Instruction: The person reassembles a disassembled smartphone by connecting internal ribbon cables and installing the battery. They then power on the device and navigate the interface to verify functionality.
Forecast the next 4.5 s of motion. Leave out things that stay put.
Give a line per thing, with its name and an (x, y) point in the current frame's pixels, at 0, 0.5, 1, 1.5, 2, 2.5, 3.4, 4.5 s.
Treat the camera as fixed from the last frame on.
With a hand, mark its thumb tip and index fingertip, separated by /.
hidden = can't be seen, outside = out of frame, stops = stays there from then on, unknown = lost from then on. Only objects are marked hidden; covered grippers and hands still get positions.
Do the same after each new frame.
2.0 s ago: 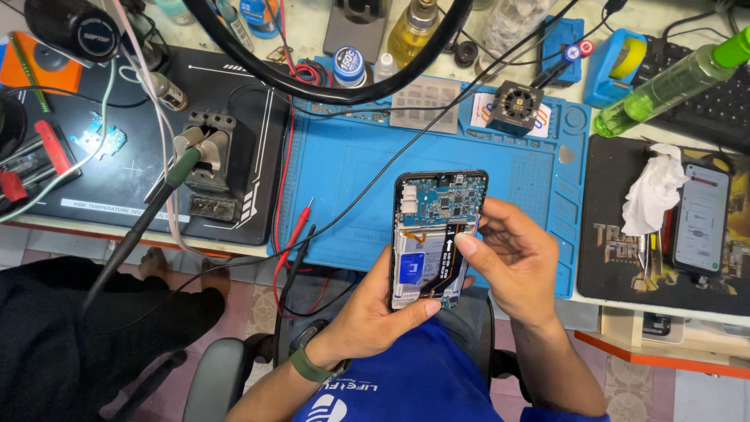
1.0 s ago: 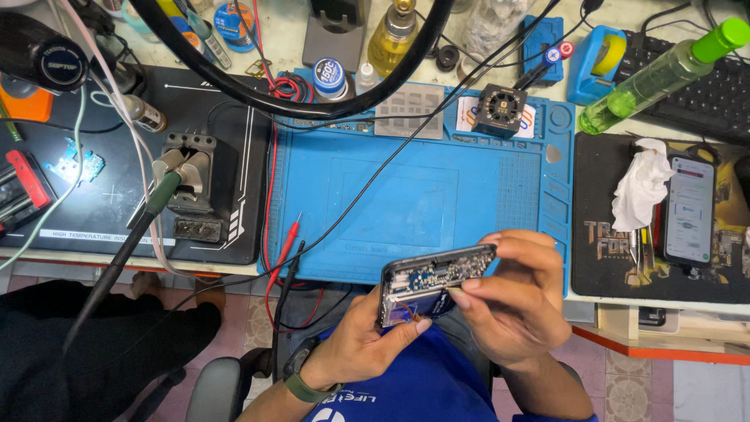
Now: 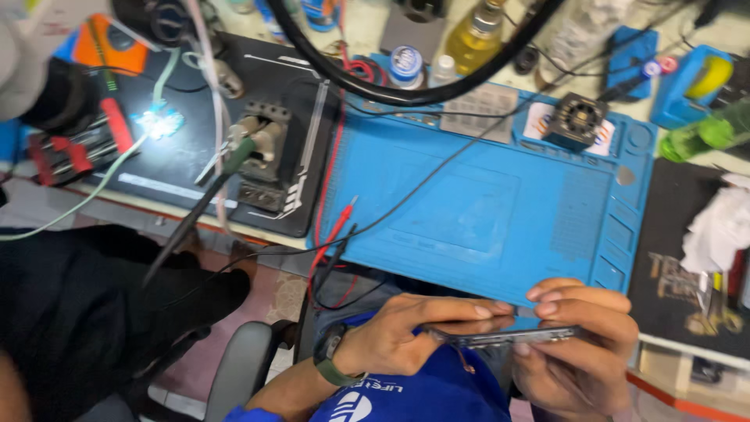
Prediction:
opened smartphone with exposed circuit board: (502, 333) (454, 309) (480, 317) (472, 305) (456, 281) (448, 272) (463, 284) (483, 240)
left hand: (451, 325)/(481, 310) (435, 333)/(449, 291) (479, 328)/(457, 296) (475, 317)/(444, 288) (465, 287)/(441, 262) (458, 269)/(437, 252) (474, 318)/(485, 251) (506, 295)/(508, 202)
right hand: (512, 331)/(545, 327) (475, 309)/(493, 282) (495, 321)/(519, 306) (493, 317)/(516, 296) (488, 292)/(502, 261) (480, 274)/(493, 244) (502, 282)/(490, 262) (487, 322)/(491, 321)

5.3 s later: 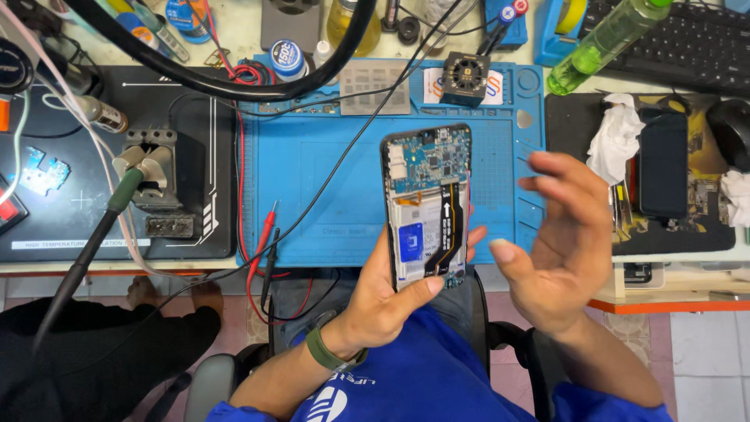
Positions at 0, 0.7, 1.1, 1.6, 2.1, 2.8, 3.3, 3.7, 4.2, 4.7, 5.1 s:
opened smartphone with exposed circuit board: (427, 209) (450, 234) (456, 227) (452, 228) (445, 233) (437, 214) (434, 188) (402, 175) (395, 174) (407, 181) (437, 213)
left hand: (437, 281)/(431, 201) (448, 294)/(441, 226) (432, 234)/(429, 182) (434, 230)/(422, 185) (433, 231)/(415, 190) (418, 234)/(426, 197) (429, 261)/(438, 213) (410, 246)/(413, 200) (403, 248)/(407, 196) (411, 255)/(415, 201) (431, 283)/(440, 226)
right hand: (495, 246)/(556, 176) (463, 224)/(485, 165) (462, 226)/(501, 169) (467, 229)/(505, 174) (460, 235)/(496, 189) (469, 193)/(476, 159) (466, 158)/(472, 125) (440, 254)/(479, 205) (417, 264)/(416, 246) (433, 270)/(429, 252) (465, 189)/(463, 135)

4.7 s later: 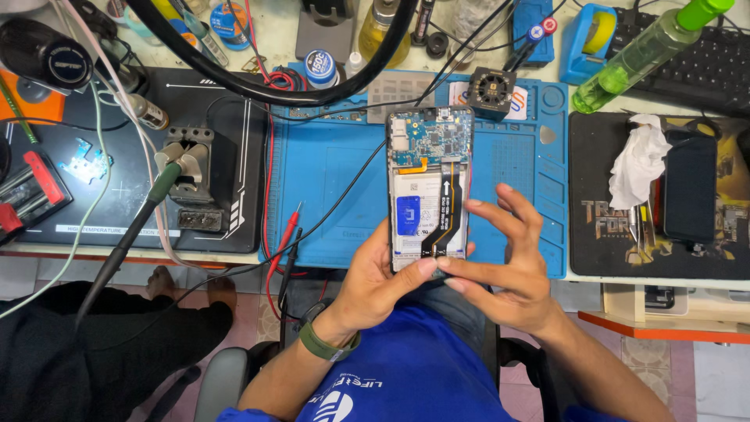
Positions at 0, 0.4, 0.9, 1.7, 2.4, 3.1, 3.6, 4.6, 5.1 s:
opened smartphone with exposed circuit board: (429, 189) (457, 221) (452, 225) (420, 228) (408, 253) (462, 169) (395, 191) (404, 235) (410, 244)
curved metal tweezers: (637, 226) (637, 226) (637, 226) (637, 226) (637, 226) (637, 226) (637, 226) (662, 214) (728, 191)
crumpled white tissue: (639, 163) (639, 163) (639, 163) (639, 163) (639, 163) (639, 163) (639, 163) (696, 166) (637, 171)
left hand: (429, 261)/(435, 209) (447, 290)/(459, 235) (451, 285)/(453, 237) (345, 259)/(424, 195) (371, 236)/(384, 234) (501, 211)/(524, 135) (391, 222)/(419, 190) (379, 216)/(424, 201) (404, 229)/(405, 192)
right hand: (450, 277)/(447, 260) (487, 199)/(486, 147) (458, 200)/(474, 160) (466, 262)/(454, 241) (490, 302)/(497, 234) (469, 247)/(473, 236) (466, 259)/(474, 236) (682, 194)/(691, 195) (736, 205)/(748, 184)

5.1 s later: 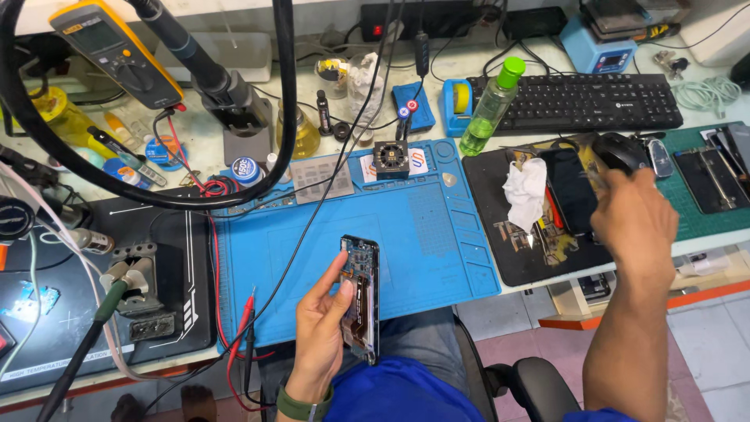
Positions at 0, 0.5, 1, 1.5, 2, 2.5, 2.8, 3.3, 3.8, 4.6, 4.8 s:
opened smartphone with exposed circuit board: (361, 299) (357, 301) (358, 313) (386, 326) (386, 299) (378, 267) (376, 266) (380, 308) (384, 315) stops
curved metal tweezers: (598, 188) (488, 214) (428, 280) (419, 265) (439, 267) (399, 308) (382, 315) (421, 333) (422, 337) stops
left hand: (350, 286)/(346, 253) (343, 284)/(335, 267) (351, 290)/(342, 279) (361, 310)/(365, 290) (357, 285)/(362, 263) (338, 287)/(327, 264) (331, 297)/(317, 273) (353, 307)/(339, 262) (363, 315)/(349, 263) stops
right hand: (606, 196)/(608, 179) (490, 220)/(491, 218) (405, 289)/(404, 262) (397, 284)/(396, 276) (444, 271)/(441, 245) (410, 319)/(409, 300) (397, 325)/(391, 310) (444, 339)/(410, 333) (441, 365)/(415, 339) (434, 359)/(410, 338) (439, 366)/(411, 341)

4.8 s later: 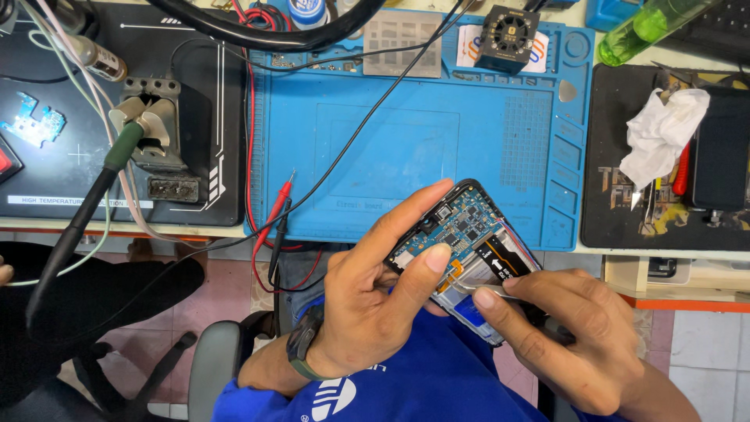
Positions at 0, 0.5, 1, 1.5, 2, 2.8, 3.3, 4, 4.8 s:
opened smartphone with exposed circuit board: (465, 261) (471, 265) (474, 266) (474, 272) (473, 274) (468, 273) (470, 278) (483, 295) (478, 296)
curved metal tweezers: (489, 290) (491, 289) (491, 290) (500, 298) (492, 302) (489, 300) (490, 305) (501, 320) (500, 319)
left hand: (441, 255)/(437, 186) (446, 258)/(441, 189) (429, 252)/(443, 187) (434, 265)/(444, 197) (431, 275)/(440, 206) (428, 274)/(438, 205) (432, 278)/(441, 208) (445, 290)/(455, 221) (445, 290)/(457, 221)
right hand: (499, 322)/(485, 294) (505, 321)/(488, 293) (507, 324)/(488, 295) (513, 318)/(502, 300) (504, 313)/(496, 304) (498, 329)/(494, 306) (501, 332)/(491, 304) (534, 362)/(505, 326) (533, 366)/(499, 320)

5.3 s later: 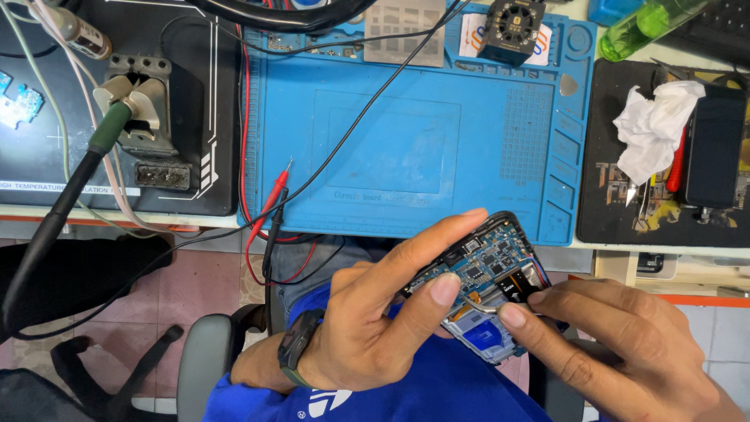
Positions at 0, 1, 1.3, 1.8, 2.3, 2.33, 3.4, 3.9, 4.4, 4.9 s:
left hand: (450, 284)/(464, 215) (453, 286)/(467, 224) (454, 286)/(466, 224) (456, 286)/(469, 227) (454, 288)/(467, 229) (454, 288)/(466, 229) (454, 290)/(467, 230) (453, 289)/(467, 230) (450, 288)/(468, 223) (450, 287)/(468, 222)
right hand: (530, 357)/(506, 314) (538, 361)/(509, 315) (541, 368)/(513, 318) (543, 367)/(513, 319) (547, 368)/(518, 317) (546, 368)/(517, 317) (546, 363)/(519, 318) (542, 371)/(511, 311) (541, 362)/(515, 313) (538, 366)/(516, 317)

